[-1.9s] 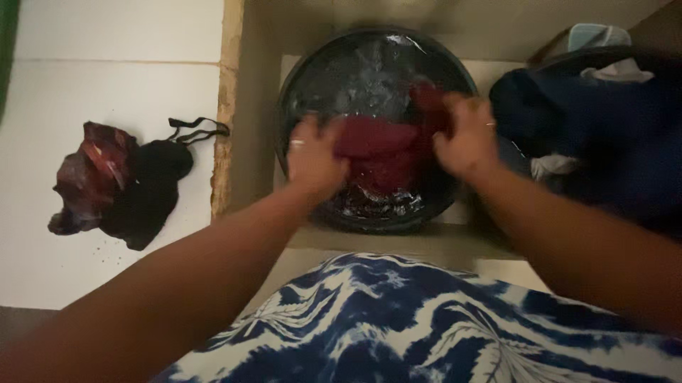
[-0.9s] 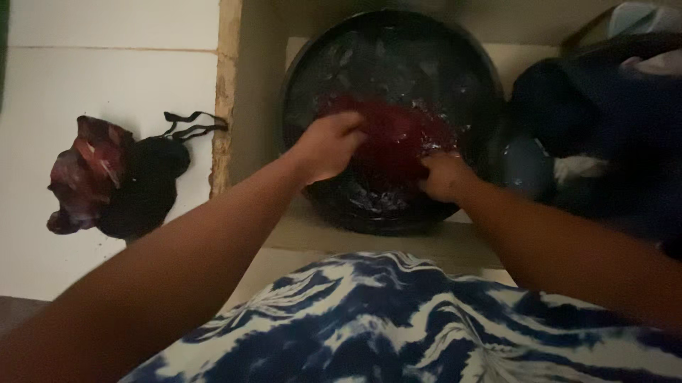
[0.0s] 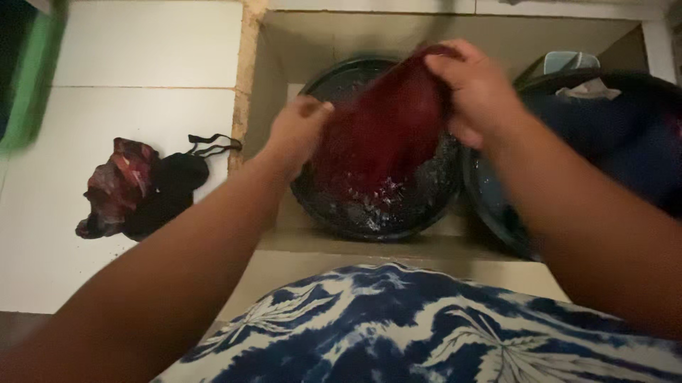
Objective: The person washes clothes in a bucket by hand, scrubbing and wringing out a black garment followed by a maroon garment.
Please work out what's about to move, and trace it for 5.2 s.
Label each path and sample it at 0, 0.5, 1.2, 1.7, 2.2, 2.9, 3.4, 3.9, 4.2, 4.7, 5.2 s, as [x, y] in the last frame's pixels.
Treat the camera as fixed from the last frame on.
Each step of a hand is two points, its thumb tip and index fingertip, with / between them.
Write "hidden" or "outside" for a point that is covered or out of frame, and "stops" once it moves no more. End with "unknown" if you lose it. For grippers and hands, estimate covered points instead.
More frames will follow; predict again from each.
maroon garment: [382, 128] [389, 103] [372, 171] [371, 169] [378, 170] [369, 174] [378, 157] [369, 139] [356, 145] [369, 159] [370, 145]
left hand: [328, 106]/[319, 105] [397, 170]/[380, 159] [366, 112]/[384, 111] [363, 115]/[373, 112] [391, 109]/[392, 116] [397, 120]/[395, 117] [330, 150]/[328, 144] [325, 65]/[351, 80] [311, 62]/[359, 81] [362, 91]/[411, 136] [306, 121]/[334, 151]
right hand: [433, 62]/[427, 51] [403, 31]/[392, 14] [386, 129]/[394, 112] [410, 107]/[415, 110] [414, 99]/[412, 109] [394, 153]/[386, 125] [398, 118]/[401, 106] [384, 205]/[394, 186] [404, 175]/[398, 173] [383, 151]/[372, 141] [443, 73]/[435, 69]

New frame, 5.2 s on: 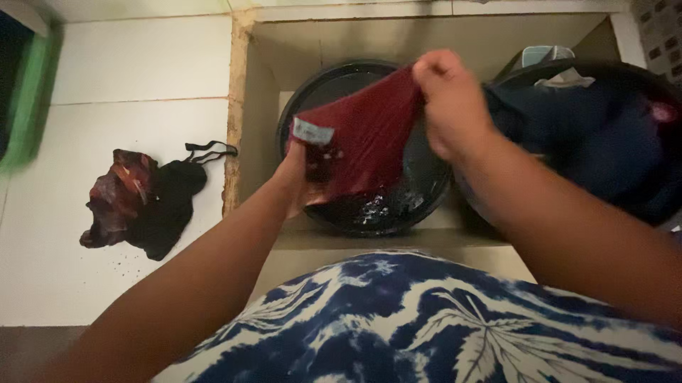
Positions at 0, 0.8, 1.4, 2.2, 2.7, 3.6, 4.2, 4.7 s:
maroon garment: [360, 140] [380, 144] [365, 140] [357, 159] [364, 144] [352, 136] [368, 123] [361, 136]
left hand: [298, 122]/[327, 150] [329, 102]/[344, 105] [347, 135]/[360, 141] [364, 205]/[350, 161] [369, 148]/[362, 157] [347, 139]/[344, 155] [320, 74]/[367, 75] [322, 123]/[350, 125]
right hand: [422, 68]/[415, 65] [430, 94]/[433, 93] [356, 92]/[348, 89] [400, 164]/[389, 136] [370, 118]/[372, 99] [364, 101]/[366, 82] [374, 201]/[359, 178] [400, 92]/[377, 94]

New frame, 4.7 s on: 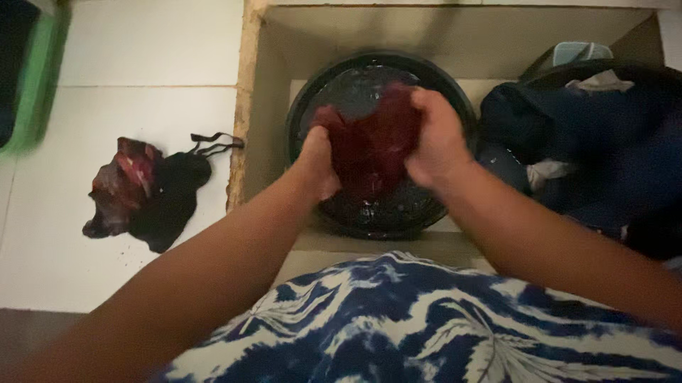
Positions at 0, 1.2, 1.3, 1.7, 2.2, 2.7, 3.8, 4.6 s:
maroon garment: [371, 138] [371, 135] [369, 132] [356, 138] [357, 148] [374, 161] [343, 135] [351, 120]
left hand: [330, 121]/[360, 124] [309, 90]/[347, 89] [304, 90]/[346, 90] [334, 96]/[359, 91] [336, 116]/[365, 111] [353, 153]/[370, 152] [354, 100]/[381, 100] [246, 46]/[333, 64]
right hand: [416, 94]/[391, 95] [441, 108]/[432, 110] [468, 78]/[450, 83] [367, 133]/[374, 90] [373, 148]/[377, 133] [408, 101]/[403, 116] [340, 104]/[359, 121] [384, 182]/[370, 169]

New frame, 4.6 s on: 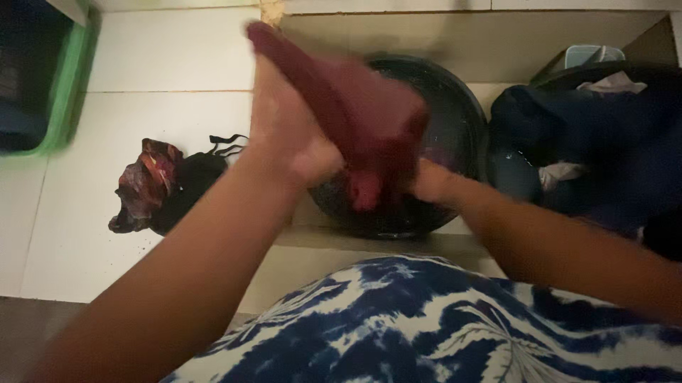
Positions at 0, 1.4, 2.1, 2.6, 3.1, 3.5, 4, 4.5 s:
maroon garment: [362, 117] [388, 118] [374, 124] [396, 152] [369, 127] [381, 154] [401, 167] [394, 151]
left hand: [265, 46]/[346, 62] [331, 49]/[406, 65] [356, 107]/[403, 113] [369, 85]/[408, 104] [315, 26]/[371, 49] [358, 113]/[384, 139] [384, 122]/[395, 125] [382, 97]/[386, 104]
right hand: [394, 179]/[381, 167] [409, 182]/[396, 155] [342, 147]/[360, 159] [433, 121]/[422, 111] [432, 168]/[425, 170] [404, 104]/[390, 99] [405, 135]/[410, 133] [418, 167]/[413, 122]

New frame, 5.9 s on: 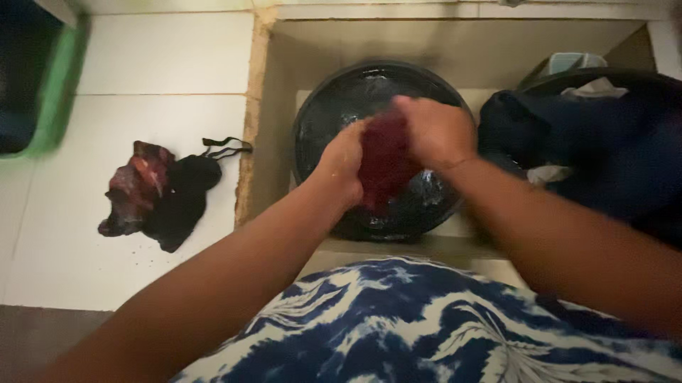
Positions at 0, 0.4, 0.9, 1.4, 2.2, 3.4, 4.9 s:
maroon garment: [386, 157] [382, 166] [394, 127] [357, 174] [391, 163] [385, 177] [383, 136]
left hand: [366, 120]/[387, 125] [357, 103]/[388, 120] [276, 14]/[359, 52] [342, 97]/[360, 92] [299, 95]/[334, 100] [372, 145]/[356, 160] [365, 61]/[374, 92]
right hand: [400, 110]/[399, 123] [420, 181]/[410, 157] [417, 141]/[414, 131] [337, 127]/[325, 108] [445, 126]/[454, 125] [434, 175]/[441, 159] [418, 166]/[421, 160]

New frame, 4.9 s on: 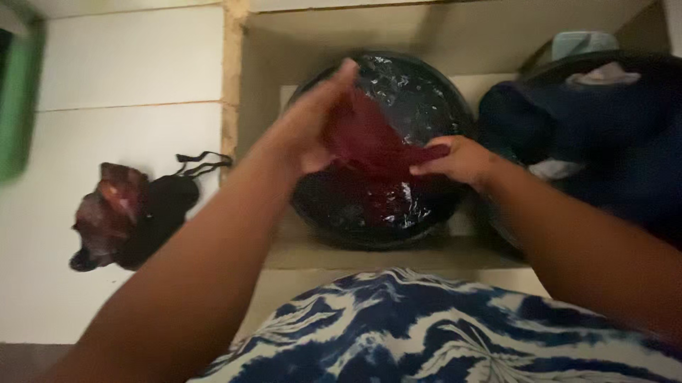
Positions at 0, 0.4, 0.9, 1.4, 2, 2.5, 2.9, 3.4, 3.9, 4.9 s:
maroon garment: [373, 147] [340, 145] [381, 150] [378, 159] [378, 139] [370, 149] [389, 170] [373, 162] [366, 132] [362, 154]
left hand: [346, 71]/[361, 99] [327, 102]/[372, 118] [327, 120]/[328, 136] [368, 180]/[350, 184] [395, 86]/[379, 94] [351, 93]/[376, 106] [381, 116]/[395, 127] [367, 119]/[346, 125] [325, 68]/[371, 76] [348, 122]/[370, 117]
right hand: [413, 176]/[416, 167] [316, 157]/[334, 154] [437, 98]/[449, 116] [404, 190]/[404, 172] [372, 173]/[371, 148] [374, 129]/[370, 119] [410, 116]/[412, 149] [431, 148]/[421, 139] [390, 190]/[376, 166] [377, 144]/[376, 126]

